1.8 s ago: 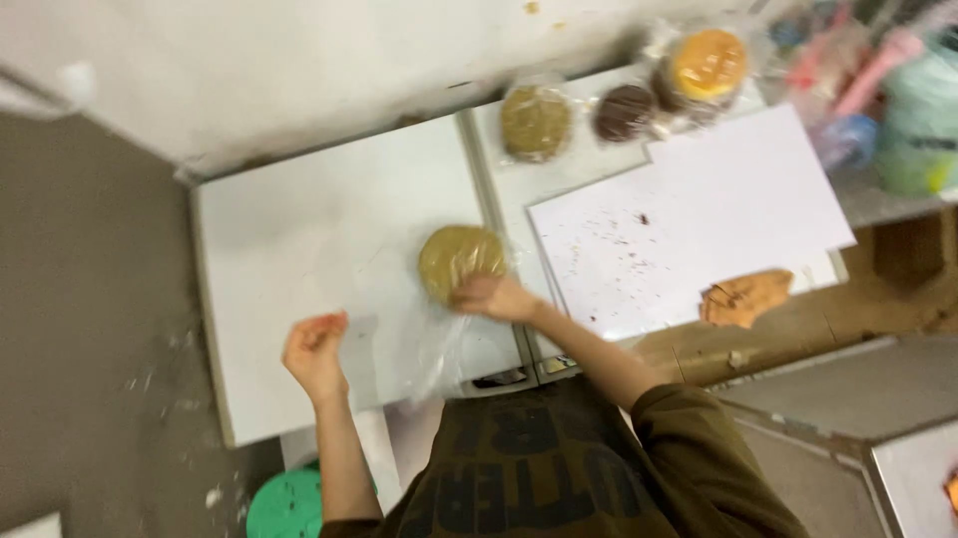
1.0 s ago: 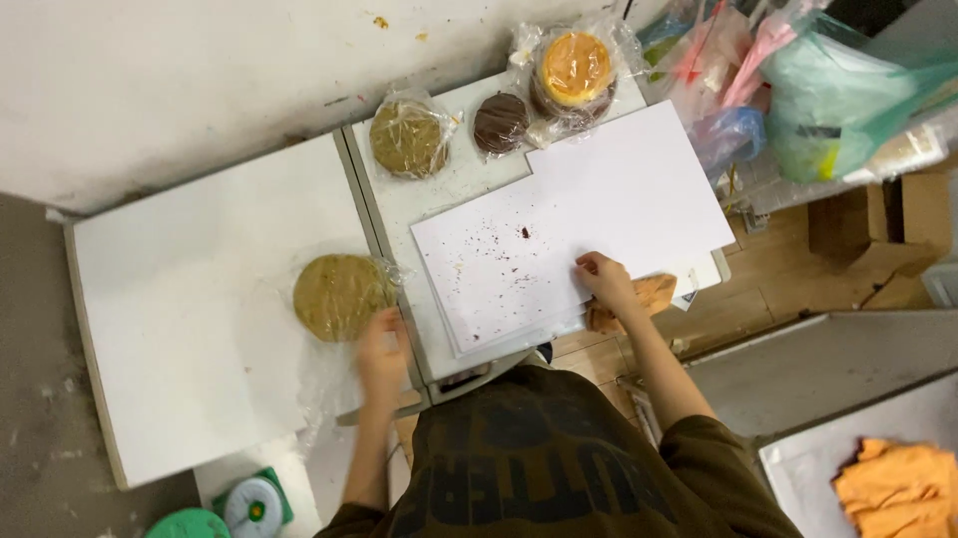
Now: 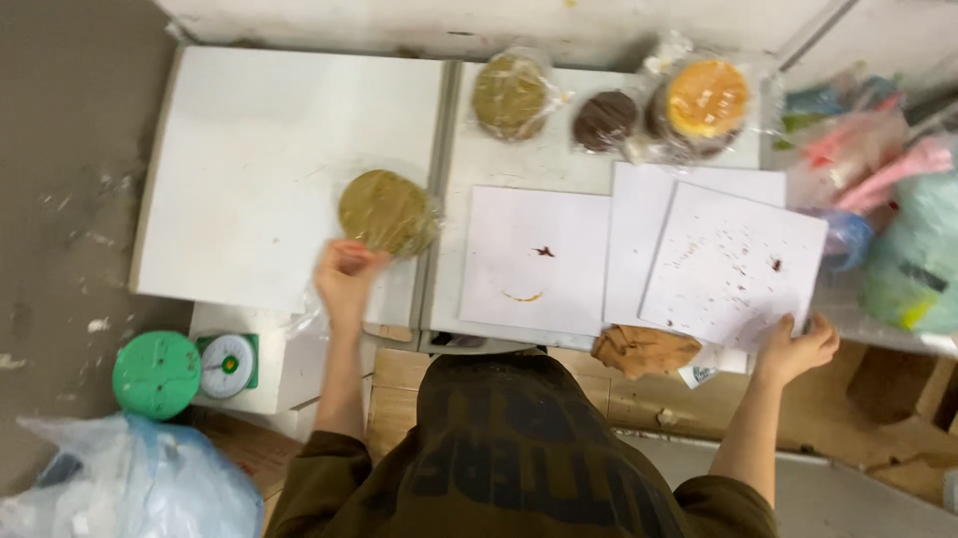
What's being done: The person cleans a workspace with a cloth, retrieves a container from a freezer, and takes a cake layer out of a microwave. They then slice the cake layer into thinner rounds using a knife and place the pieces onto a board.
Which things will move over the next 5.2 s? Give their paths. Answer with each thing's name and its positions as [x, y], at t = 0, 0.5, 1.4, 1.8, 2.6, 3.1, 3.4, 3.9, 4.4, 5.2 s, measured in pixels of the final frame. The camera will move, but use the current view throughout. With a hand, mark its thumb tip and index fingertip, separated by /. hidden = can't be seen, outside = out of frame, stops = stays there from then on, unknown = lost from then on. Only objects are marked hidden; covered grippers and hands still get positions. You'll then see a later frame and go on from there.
round green sponge cake: [385, 212] [385, 212] [385, 212] [385, 212] [405, 203] [344, 259] [328, 297] [285, 260] [331, 324] [512, 250]
clear plastic bag: [367, 247] [385, 249] [341, 256] [360, 246] [391, 247] [312, 282] [294, 272] [228, 222] [285, 181] [322, 178]
left hand: [383, 256]/[363, 248] [333, 243]/[322, 237] [315, 345]/[310, 335] [364, 290]/[364, 276] [357, 210]/[356, 195] [306, 267]/[339, 249] [293, 290]/[332, 272] [236, 275]/[269, 256] [280, 305]/[315, 293] [475, 244]/[469, 224]
right hand: [787, 315]/[816, 311] [417, 285]/[413, 288] [323, 315]/[313, 288] [336, 315]/[329, 281] [453, 183]/[448, 184] [350, 197]/[358, 200] [319, 155]/[328, 133] [349, 147]/[343, 133] [424, 88]/[419, 71] [553, 257]/[562, 239]

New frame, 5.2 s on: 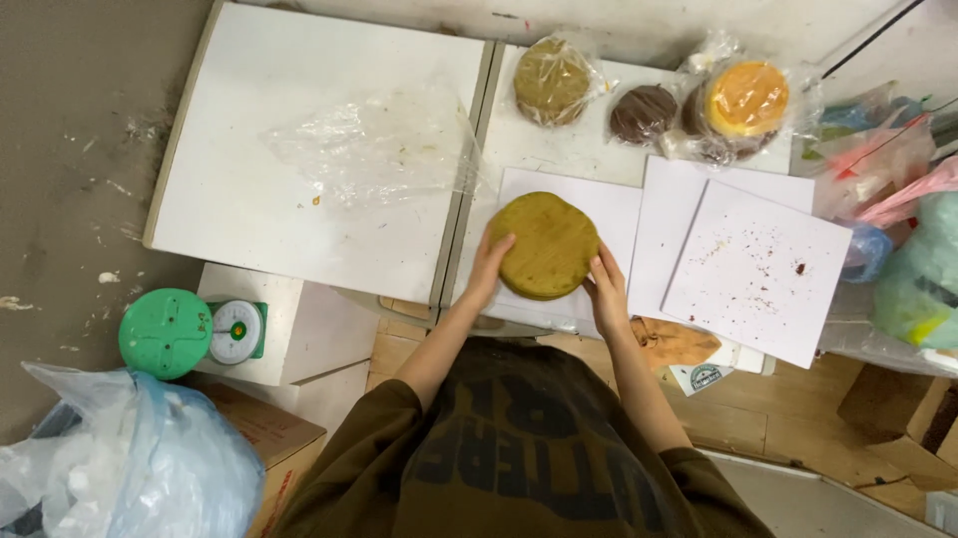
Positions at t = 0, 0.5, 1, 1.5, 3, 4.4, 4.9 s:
round green sponge cake: [543, 245] [562, 241] [551, 244] [559, 257] stops
small card with a round logo: [700, 375] [700, 375] [700, 375] [721, 409] [692, 386] stops
left hand: [507, 238]/[497, 218] [527, 233]/[521, 208] [569, 294]/[560, 221] [561, 322]/[553, 256] outside [610, 524]/[639, 493] outside/[667, 527]
right hand: [590, 253]/[593, 236] [599, 250]/[607, 229] [657, 277]/[660, 262] [675, 392]/[678, 379] outside outside outside

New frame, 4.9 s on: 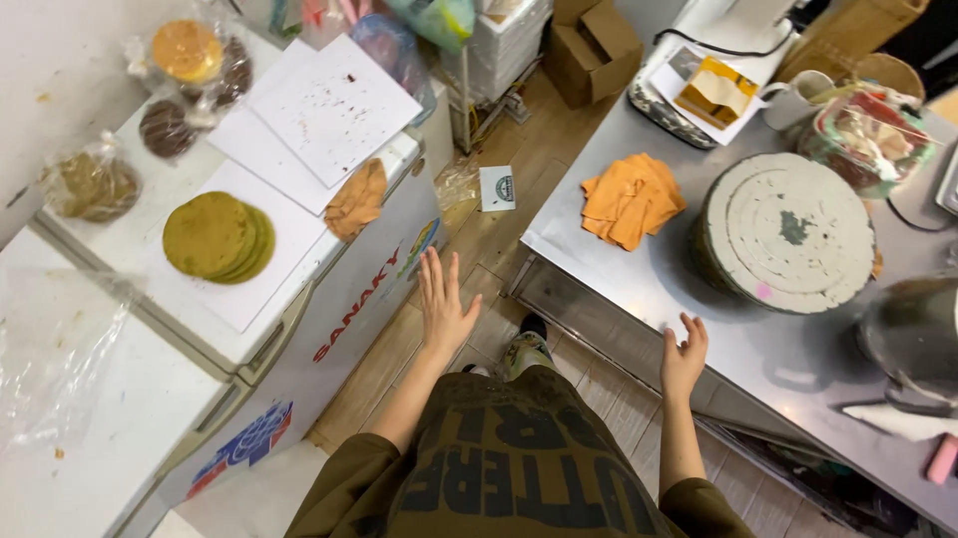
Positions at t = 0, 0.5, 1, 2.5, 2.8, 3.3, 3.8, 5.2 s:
left hand: [478, 296]/[451, 254] [499, 293]/[476, 250] [581, 258]/[564, 213] [555, 225]/[538, 175] [528, 237]/[510, 186] [520, 240]/[500, 191] [516, 236]/[494, 188] [724, 272]/[725, 224]
right hand: [669, 329]/[683, 315] [730, 365]/[753, 359] [840, 280]/[870, 265] [737, 247]/[748, 235] [703, 258]/[713, 245] [681, 268]/[685, 258] [736, 327]/[746, 321] [815, 348]/[805, 351]

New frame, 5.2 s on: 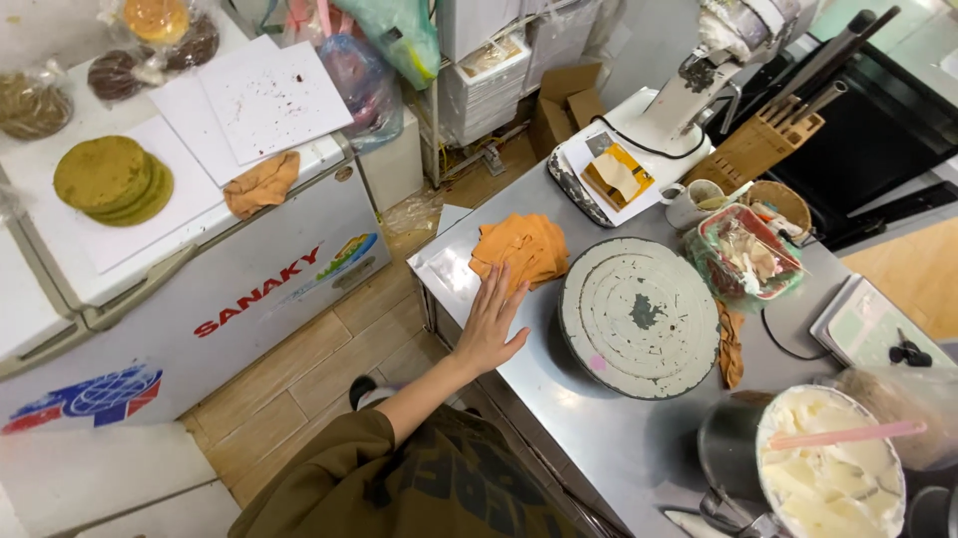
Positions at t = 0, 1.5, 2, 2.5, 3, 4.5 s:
round green sponge cake: [112, 179] [112, 179] [112, 179] [138, 187] [133, 183] [125, 177]
long serrated knife: hidden [123, 261] [116, 220] [203, 182] [192, 188] [158, 172]
left hand: [528, 328]/[525, 279] [160, 295]/[167, 303] [17, 192]/[27, 195] [109, 163]/[72, 162] [115, 172]/[77, 159] [148, 159]/[121, 137]
right hand: [639, 439]/[633, 441] [176, 324]/[187, 322] [188, 254]/[201, 249] [221, 215]/[221, 219] [204, 220]/[205, 224] [176, 203]/[185, 213]

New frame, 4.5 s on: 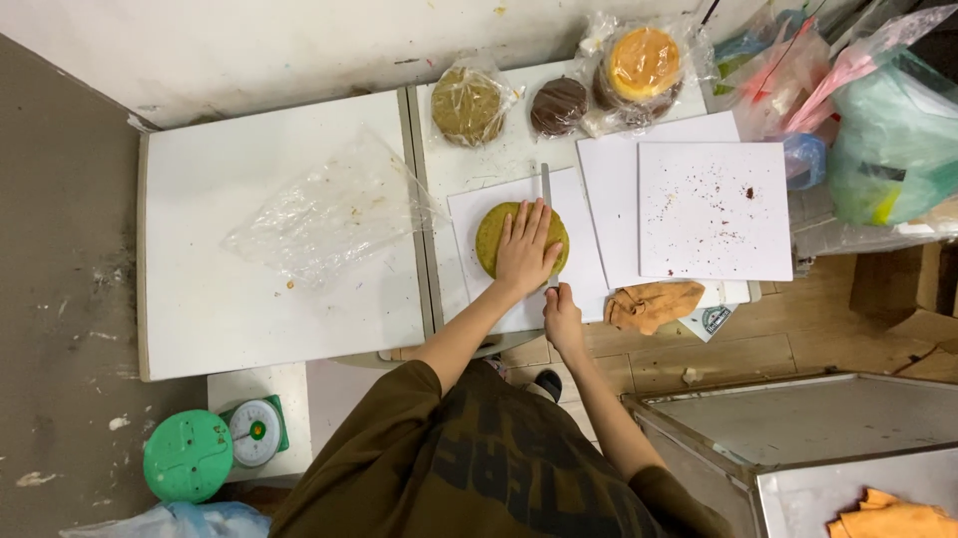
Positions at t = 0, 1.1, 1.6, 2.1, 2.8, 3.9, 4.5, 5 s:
round green sponge cake: [522, 242] [519, 246] [517, 247] [520, 244] [519, 240] [521, 252] [519, 246] [523, 216]
long serrated knife: [549, 247] [533, 293] [520, 297] [519, 302] [492, 348] [551, 336] [581, 317] [576, 317]
left hand: [559, 244]/[546, 206] [559, 246]/[543, 210] [558, 244]/[542, 208] [559, 242]/[542, 205] [553, 280]/[547, 216] [309, 226]/[315, 222] [526, 313]/[539, 251] [518, 238]/[507, 198]
right hand: [551, 292]/[550, 299] [532, 325]/[534, 336] [521, 329]/[523, 333] [523, 335]/[521, 347] [528, 376]/[537, 394] [585, 392]/[573, 399] [582, 366]/[574, 374] [578, 369]/[574, 384]

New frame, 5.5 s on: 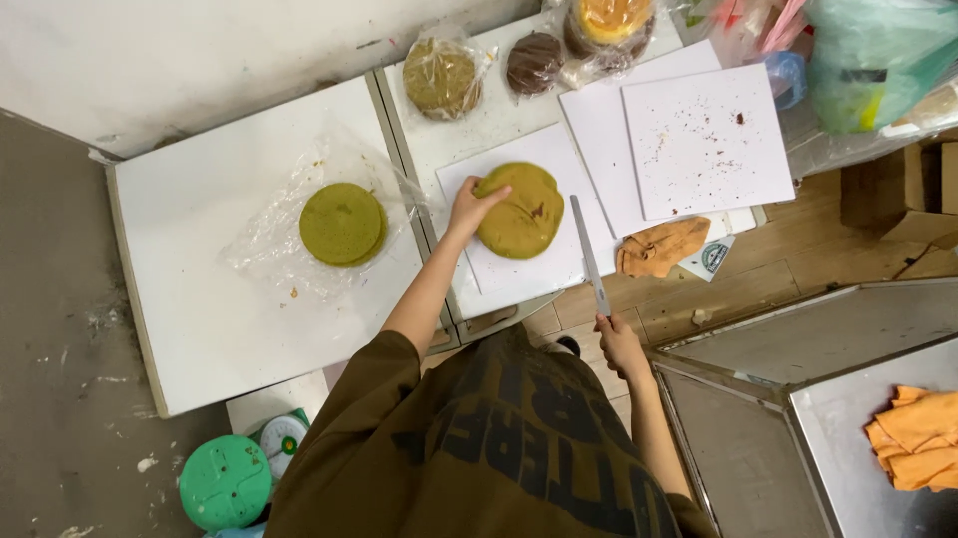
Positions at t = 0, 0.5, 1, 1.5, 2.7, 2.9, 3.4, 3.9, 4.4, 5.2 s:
round green sponge cake: [518, 211] [512, 225] [511, 225] [513, 226] [506, 226] stops
long serrated knife: [590, 265] [564, 250] [555, 224] [555, 260] [527, 241] [527, 258] [520, 255] [499, 249] [468, 239] [607, 330]
left hand: [508, 188]/[488, 184] [543, 224]/[522, 185] [542, 223]/[522, 185] [541, 224]/[530, 187] [549, 223]/[529, 185] [549, 223]/[527, 183] [549, 224]/[529, 181] [553, 226]/[531, 182] [553, 223]/[532, 179] [517, 221]/[499, 201]
right hand: [599, 316]/[597, 332] [572, 300]/[568, 316] [558, 267]/[556, 285] [561, 301]/[559, 316] [544, 273]/[548, 286] [551, 295]/[556, 305] [542, 282]/[551, 296] [529, 278]/[536, 293] [514, 279]/[518, 293] [648, 373]/[659, 389]

